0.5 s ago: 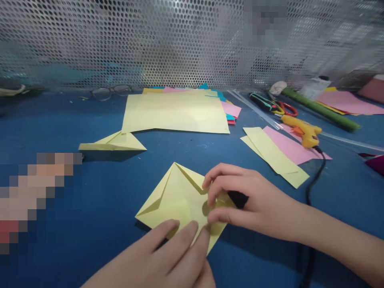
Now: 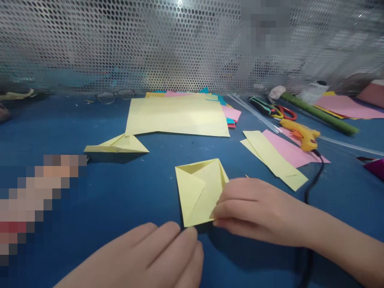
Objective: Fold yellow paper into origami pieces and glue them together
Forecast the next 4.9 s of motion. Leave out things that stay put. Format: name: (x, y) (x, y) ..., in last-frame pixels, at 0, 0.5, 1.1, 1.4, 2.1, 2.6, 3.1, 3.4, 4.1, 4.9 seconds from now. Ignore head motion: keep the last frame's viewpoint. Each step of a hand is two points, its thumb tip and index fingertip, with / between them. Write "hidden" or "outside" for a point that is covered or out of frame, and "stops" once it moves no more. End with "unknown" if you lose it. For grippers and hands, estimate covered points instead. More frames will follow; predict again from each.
yellow origami paper: (203, 192) (207, 218) (188, 239) (185, 242) (192, 243) (193, 246) (194, 245) (193, 240) stops

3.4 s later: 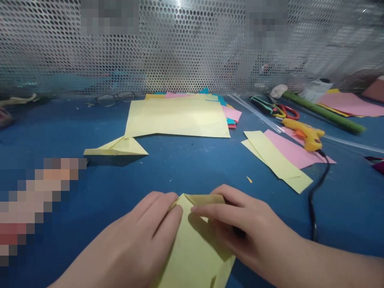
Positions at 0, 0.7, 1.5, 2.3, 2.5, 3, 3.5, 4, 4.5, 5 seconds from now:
left hand: (151, 228)/(182, 214) (155, 243)/(186, 219) (156, 235)/(189, 211) (166, 237)/(189, 209) (179, 240)/(209, 207) (166, 239)/(193, 214) (171, 236)/(193, 211) (187, 238)/(208, 205) (169, 237)/(196, 217) (169, 236)/(195, 216)
right hand: (214, 222)/(185, 214) (216, 220)/(191, 216) (218, 218)/(199, 224) (217, 205)/(194, 209) (212, 210)/(193, 203) (212, 213)/(194, 209) (210, 218)/(191, 207) (221, 214)/(208, 219) (223, 221)/(210, 222) (222, 216)/(213, 224)

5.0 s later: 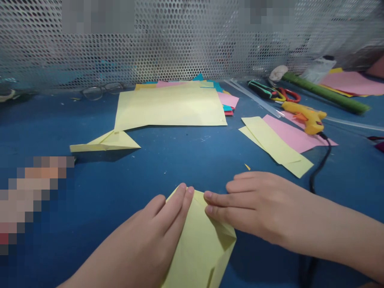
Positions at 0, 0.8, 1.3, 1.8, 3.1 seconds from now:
left hand: (163, 230)/(191, 207) (159, 231)/(194, 203) (161, 232)/(190, 200) (156, 236)/(185, 204) (150, 242)/(188, 207)
right hand: (218, 206)/(209, 215) (205, 200)/(186, 190) (208, 201)/(205, 198) (211, 213)/(196, 207) (201, 229)/(212, 237)

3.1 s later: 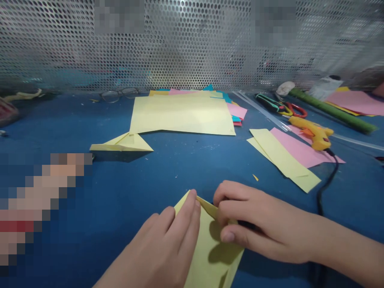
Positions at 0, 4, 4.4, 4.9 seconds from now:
yellow origami paper: (205, 244) (193, 234) stops
left hand: (165, 242)/(199, 211) (143, 270)/(192, 243) (126, 249)/(203, 258) unknown
right hand: (217, 232)/(225, 241) (206, 234)/(210, 210) (244, 244)/(212, 209) (250, 253)/(209, 213)

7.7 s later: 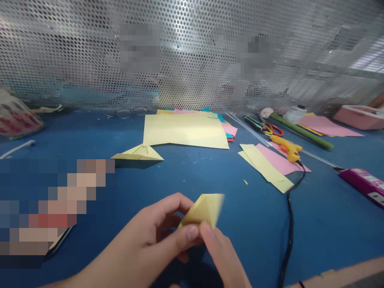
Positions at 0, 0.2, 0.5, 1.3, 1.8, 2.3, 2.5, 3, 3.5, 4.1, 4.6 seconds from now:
yellow origami paper: (203, 213) (201, 214) (202, 211) (195, 203) stops
left hand: (204, 226)/(204, 227) (196, 212)/(198, 221) (186, 212)/(198, 196) (184, 201)/(189, 197) (182, 200)/(190, 193) (185, 194)/(188, 205) (183, 195)/(188, 201) (174, 197)/(182, 204) (170, 199)/(184, 210) (166, 200)/(181, 209) (178, 204)/(186, 211)

